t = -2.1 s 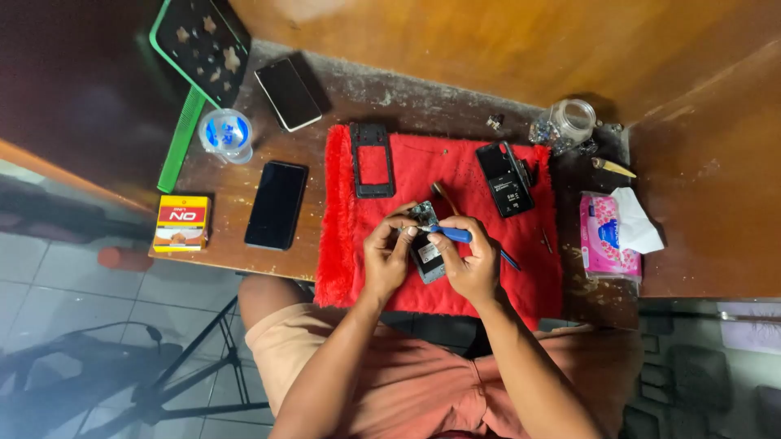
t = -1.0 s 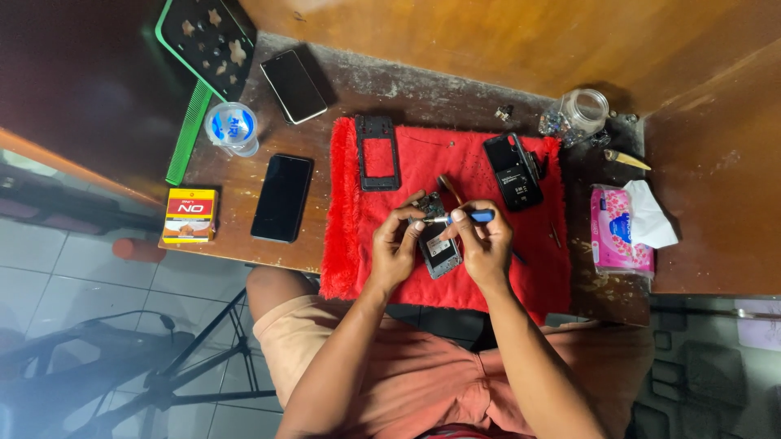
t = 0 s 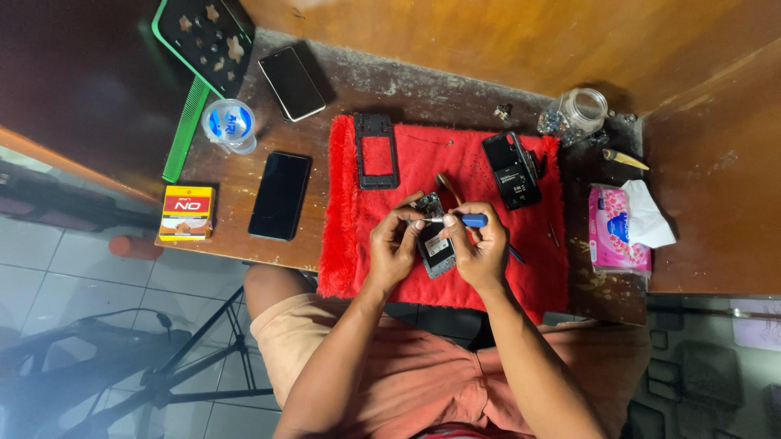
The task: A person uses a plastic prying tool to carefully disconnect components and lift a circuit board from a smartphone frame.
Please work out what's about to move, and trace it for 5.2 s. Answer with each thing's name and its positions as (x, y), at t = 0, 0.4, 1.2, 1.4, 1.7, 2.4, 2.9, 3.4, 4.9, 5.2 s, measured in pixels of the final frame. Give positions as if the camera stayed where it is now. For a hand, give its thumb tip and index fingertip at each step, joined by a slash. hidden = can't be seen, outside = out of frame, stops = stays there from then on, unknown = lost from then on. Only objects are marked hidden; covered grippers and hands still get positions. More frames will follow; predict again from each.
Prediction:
left hand: (426, 214)/(426, 209) (424, 218)/(424, 217) (429, 219)/(428, 216) (426, 221)/(427, 219) (426, 224)/(423, 208) (420, 227)/(394, 186) (416, 226)/(389, 180) (417, 227)/(392, 182) (415, 226)/(395, 184) (418, 226)/(403, 192)
right hand: (448, 215)/(452, 213) (445, 216)/(453, 214) (437, 219)/(454, 214) (437, 217)/(455, 213) (445, 212)/(459, 212) (434, 219)/(445, 216) stops

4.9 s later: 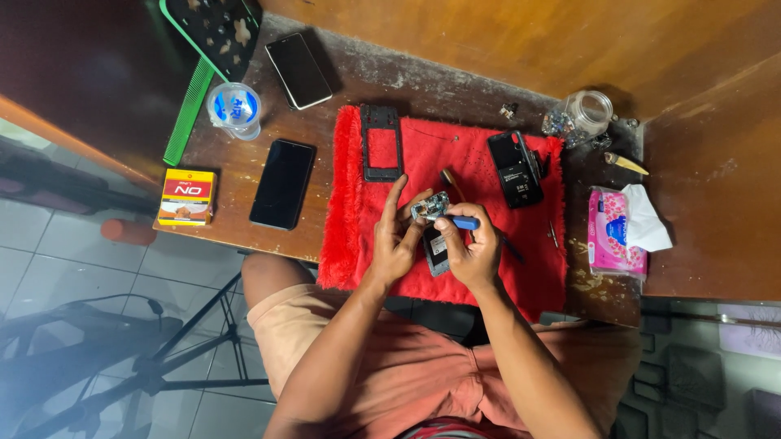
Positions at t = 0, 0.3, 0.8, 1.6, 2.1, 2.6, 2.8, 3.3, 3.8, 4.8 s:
blue-handled prying tool: (458, 221) (457, 222) (457, 221) (471, 214) (471, 215) (471, 215) (472, 216) (470, 219) (469, 220) (475, 220)
left hand: (419, 220)/(401, 177) (422, 221)/(409, 186) (424, 218)/(410, 202) (428, 214)/(429, 205) stops
right hand: (442, 217)/(452, 214) (439, 218)/(450, 214) (440, 217)/(450, 214) (462, 209)/(462, 208) (460, 209)/(462, 207) (458, 211)/(461, 210) (458, 212)/(462, 210) (455, 215)/(460, 211) (453, 216)/(459, 212) (463, 214)/(466, 212)

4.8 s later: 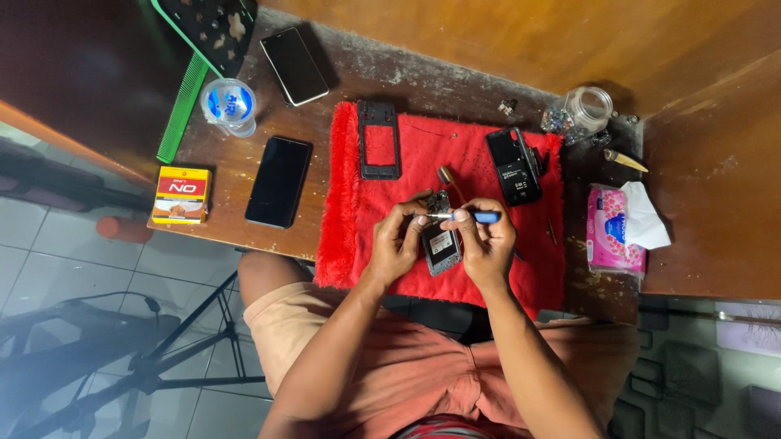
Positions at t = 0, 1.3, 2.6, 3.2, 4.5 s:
blue-handled prying tool: (473, 217) (470, 219) (455, 229) (453, 229) (442, 233)
left hand: (426, 213)/(430, 205) (428, 211)/(432, 206) (421, 224)/(410, 176) stops
right hand: (461, 211)/(464, 209) (453, 212)/(459, 210) (436, 223)/(447, 221) (431, 223)/(445, 222) (426, 237)/(442, 220)

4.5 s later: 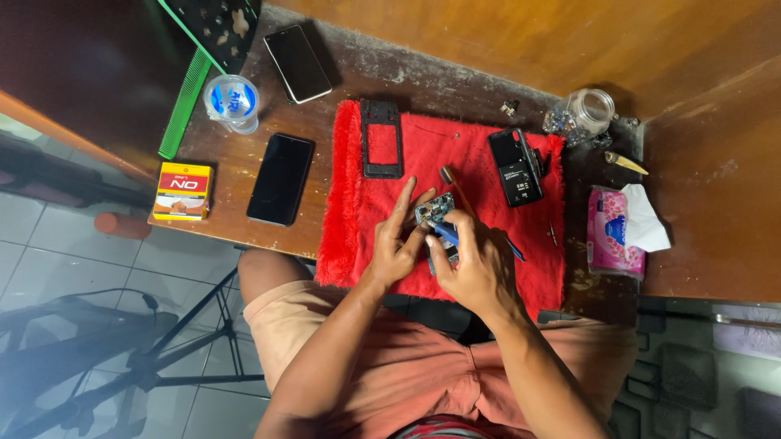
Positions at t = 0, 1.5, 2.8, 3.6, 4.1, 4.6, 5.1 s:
blue-handled prying tool: (444, 233) (444, 236) (437, 237) (438, 237) (440, 245) (448, 251) (490, 219)
left hand: (424, 226)/(411, 178) (426, 226)/(411, 179) (421, 226)/(415, 184) (420, 226)/(417, 191) (419, 233)/(415, 200) (428, 232)/(427, 200) (413, 211)/(402, 181)
right hand: (428, 237)/(444, 220) (437, 242)/(448, 234) (428, 237)/(431, 229) (433, 239)/(429, 231) (435, 244)/(433, 236) (439, 245)/(438, 238) (492, 231)/(491, 205)

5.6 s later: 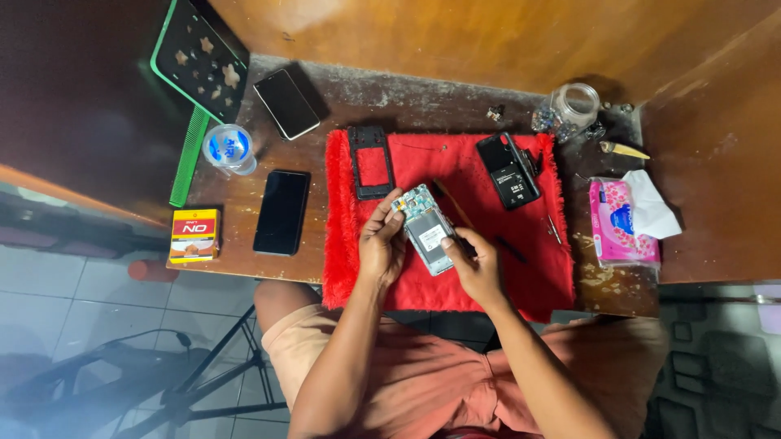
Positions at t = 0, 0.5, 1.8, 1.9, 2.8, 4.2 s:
opened smartphone with exposed circuit board: (428, 229) (435, 226) (445, 228) (452, 233) (484, 246) (482, 252)
blue-handled prying tool: (464, 244) (472, 239) (502, 230) (529, 218) (534, 198) (551, 209)
left hand: (401, 215)/(399, 193) (397, 201)/(405, 192) (438, 209)/(428, 180) (448, 211)/(444, 184) (491, 225)/(493, 212) (496, 232)/(503, 214)
right hand: (442, 241)/(445, 233) (457, 235)/(459, 230) (488, 238)/(487, 217) (500, 231)/(516, 200) (495, 205)/(495, 195) (499, 213)/(505, 204)

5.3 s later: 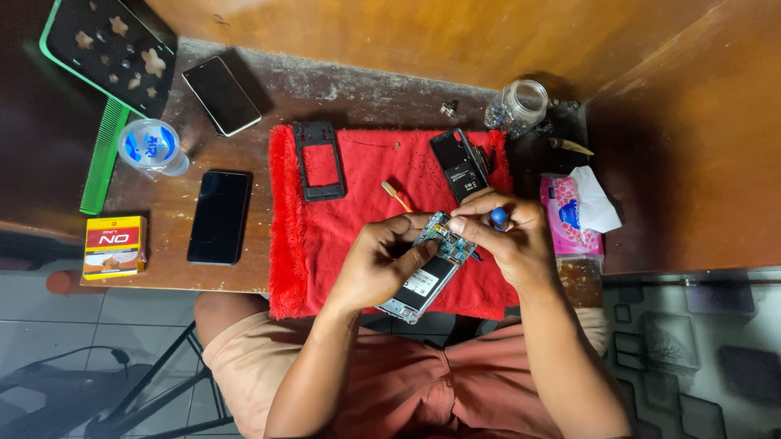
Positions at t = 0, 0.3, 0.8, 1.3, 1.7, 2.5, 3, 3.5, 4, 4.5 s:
blue-handled prying tool: (499, 218) (499, 219) (498, 219) (493, 225) (489, 227) (492, 225) (489, 220) (485, 220) (483, 226) (482, 220)
left hand: (440, 247)/(452, 223) (439, 249)/(450, 225) (439, 249)/(450, 222) (431, 254)/(444, 210) (434, 260)/(440, 211) (435, 263)/(444, 223) (434, 262)/(443, 224) (434, 261)/(444, 213) (440, 258)/(449, 212) (435, 263)/(442, 216)
right hand: (448, 222)/(453, 213) (447, 226)/(453, 214) (446, 229)/(453, 215) (443, 228)/(449, 219) (437, 231)/(443, 219) (443, 237)/(447, 223) (436, 238)/(446, 223) (438, 240)/(444, 224) (441, 241)/(448, 230) (437, 241)/(440, 230)

